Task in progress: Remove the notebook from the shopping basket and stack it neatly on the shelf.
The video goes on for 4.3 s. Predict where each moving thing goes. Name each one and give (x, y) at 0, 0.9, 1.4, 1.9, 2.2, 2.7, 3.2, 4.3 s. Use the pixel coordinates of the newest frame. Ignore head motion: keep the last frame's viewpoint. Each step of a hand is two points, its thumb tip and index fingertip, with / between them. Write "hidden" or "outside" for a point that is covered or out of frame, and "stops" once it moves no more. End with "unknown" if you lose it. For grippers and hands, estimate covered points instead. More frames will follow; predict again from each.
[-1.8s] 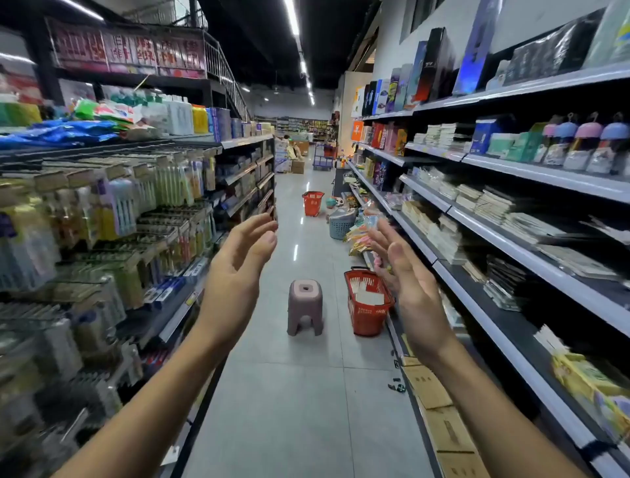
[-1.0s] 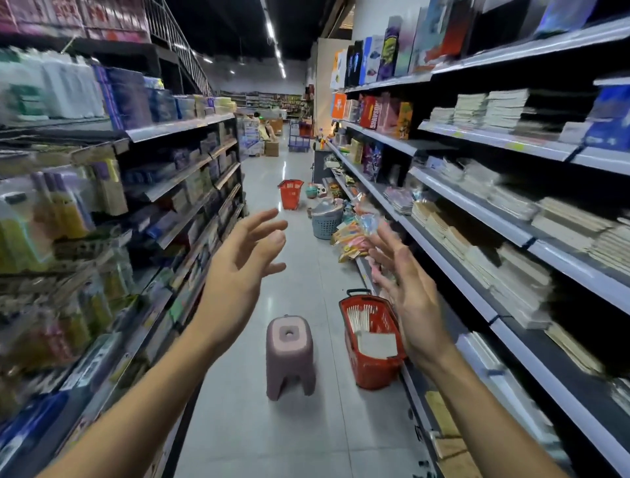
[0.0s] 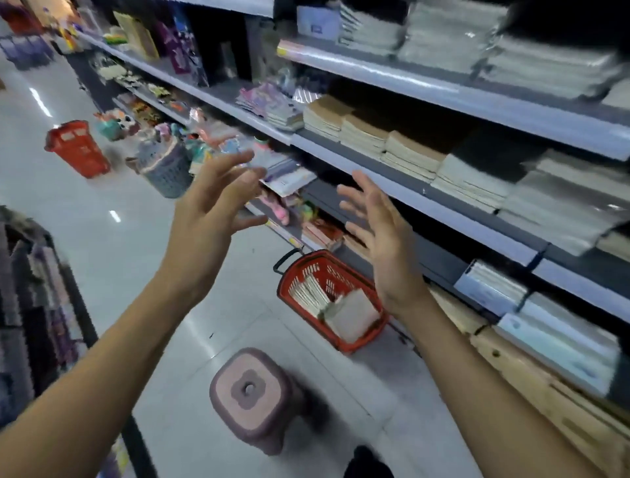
white spiral notebook: (353, 315) (353, 315) (353, 315) (353, 315) (356, 316) (346, 306) (333, 269) (424, 248)
left hand: (247, 172)/(253, 152) (372, 209)/(375, 207) (343, 266)/(349, 263) (341, 298)/(344, 292) (342, 315)/(341, 308) (325, 298)/(331, 296) (305, 269)/(315, 256) (399, 244)/(402, 238)
right hand: (370, 190)/(353, 169) (409, 227)/(410, 220) (366, 287)/(371, 283) (358, 318)/(366, 319) (348, 320)/(353, 324) (341, 315)/(343, 319) (330, 282)/(332, 274) (429, 252)/(438, 257)

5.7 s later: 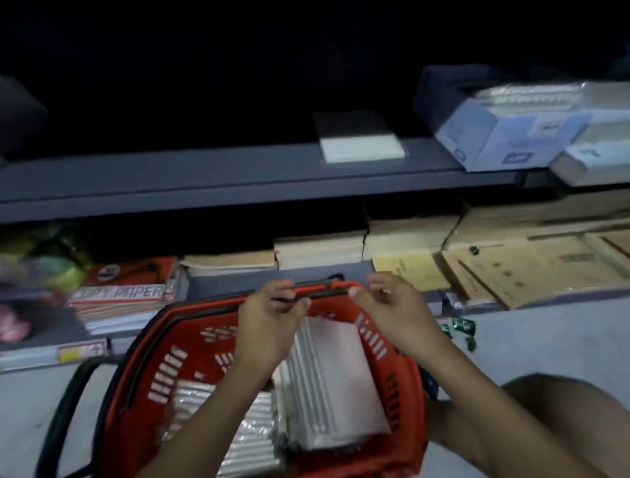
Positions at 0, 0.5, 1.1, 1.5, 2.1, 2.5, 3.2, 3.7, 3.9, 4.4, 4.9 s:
white spiral notebook: (346, 377) (337, 371) (324, 304) (341, 241) (366, 157) (348, 144) (358, 130) stops
white spiral notebook: hidden hidden (345, 377) (345, 377) (345, 377) (345, 377) (345, 377) (345, 377) (345, 377) (345, 368) (341, 313)
left hand: (306, 304)/(297, 287) (328, 392)/(314, 381) (259, 344)/(268, 309) (280, 289)/(283, 254) (326, 171)/(319, 154) (330, 165)/(315, 136) (340, 144)/(324, 125) (331, 147)/(308, 121) (316, 207)/(299, 184) (333, 390)/(334, 375) (348, 330)/(354, 329)
right hand: (353, 288)/(359, 284) (335, 389)/(342, 396) (368, 329)/(357, 302) (400, 280)/(390, 252) (415, 162)/(407, 153) (393, 154)/(406, 146) (403, 142)/(406, 140) (392, 153)/(399, 145) (373, 200)/(377, 193) (339, 399)/(352, 411) (329, 369)/(336, 365)

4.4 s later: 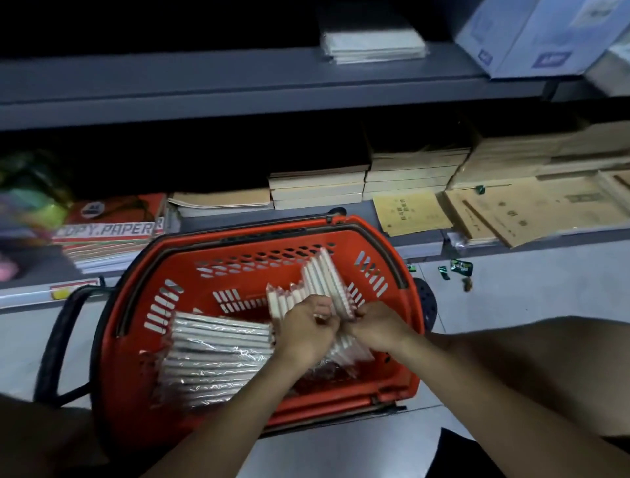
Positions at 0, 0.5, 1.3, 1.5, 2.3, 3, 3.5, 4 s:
white spiral notebook: (344, 301) (342, 241) (348, 304) (349, 303) (351, 300) (300, 193) (359, 147) (376, 28)
left hand: (333, 316)/(333, 303) (352, 245)/(357, 250) (310, 290)/(308, 281) (318, 296)/(316, 288) (333, 304)/(333, 307) (250, 222)/(268, 196) (320, 199)/(289, 140) (342, 31)/(328, 20)
right hand: (339, 325)/(352, 334) (330, 286)/(337, 284) (343, 307)/(351, 308) (342, 323)/(350, 328) (356, 319)/(368, 339) (380, 231)/(397, 201) (441, 181)/(428, 169) (440, 36)/(430, 44)

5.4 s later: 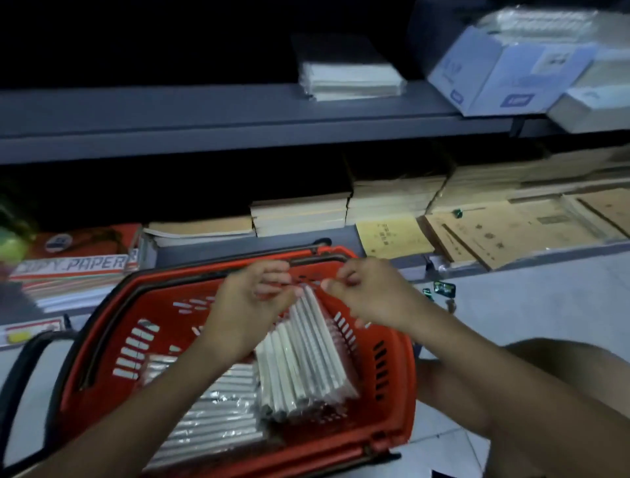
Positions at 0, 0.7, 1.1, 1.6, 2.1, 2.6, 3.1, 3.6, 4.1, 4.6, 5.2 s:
white spiral notebook: (332, 340) (336, 342) (287, 278) (294, 242) (333, 198) (353, 67) (347, 56) (348, 47) (347, 53) stops
left hand: (298, 295)/(289, 270) (306, 346)/(310, 339) (319, 305)/(333, 302) (253, 279)/(276, 234) (276, 252)/(273, 211) (310, 100)/(300, 81) (319, 95)/(298, 79) (317, 67)/(313, 59) (300, 123)/(290, 115) (308, 350)/(301, 341) (319, 359)/(320, 356)
right hand: (323, 280)/(341, 294) (344, 341)/(362, 362) (300, 351)/(314, 343) (379, 285)/(367, 258) (401, 244)/(390, 218) (405, 104)/(397, 98) (400, 75)/(414, 80) (402, 70)/(408, 67) (378, 129)/(387, 123) (319, 341)/(330, 363) (330, 359)/(332, 374)

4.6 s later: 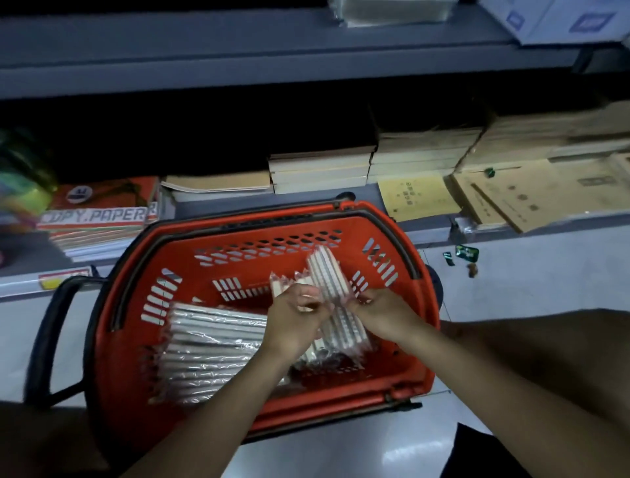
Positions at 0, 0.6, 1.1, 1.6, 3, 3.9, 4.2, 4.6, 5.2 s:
white spiral notebook: (346, 296) (348, 299) (359, 306) (285, 223) outside outside stops
left hand: (330, 303)/(323, 294) (341, 312)/(342, 309) (339, 296)/(340, 302) (238, 229)/(265, 210) outside outside (312, 129)/(310, 116) (314, 288)/(309, 277) (321, 299)/(317, 293)
right hand: (341, 295)/(352, 316) (352, 313)/(354, 327) (376, 285)/(391, 312) (360, 209)/(379, 173) outside outside (409, 92)/(408, 99) (341, 272)/(350, 289) (356, 294)/(360, 323)

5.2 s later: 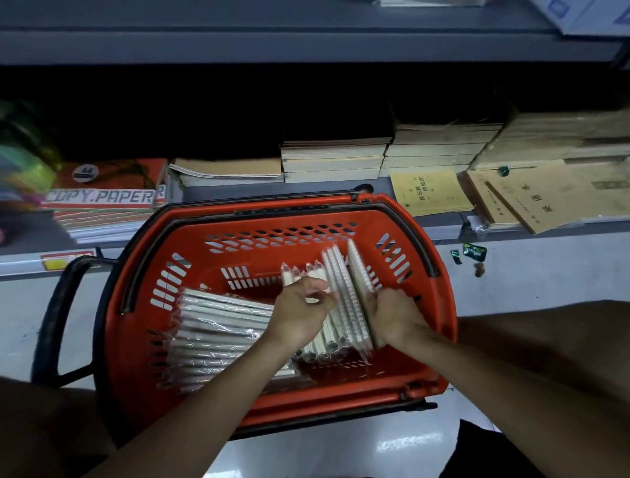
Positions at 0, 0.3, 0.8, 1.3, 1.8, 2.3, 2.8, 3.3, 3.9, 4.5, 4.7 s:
white spiral notebook: (364, 291) (357, 250) (328, 194) (417, 113) outside outside outside outside stops
white spiral notebook: hidden hidden hidden hidden hidden hidden hidden (358, 297) (358, 297) (350, 243) (324, 218)
left hand: (336, 291)/(331, 286) (363, 254)/(371, 264) (248, 186)/(294, 180) (322, 190)/(322, 111) outside outside outside (372, 119)/(352, 96) (333, 300)/(327, 289) (364, 245)/(380, 264) (344, 233)/(354, 243)
right hand: (369, 288)/(373, 318) (360, 256)/(373, 288) (412, 225)/(378, 218) (502, 166)/(461, 153) outside outside outside (419, 133)/(417, 134) (346, 305)/(356, 304) (358, 265)/(366, 279) (347, 255)/(335, 235)

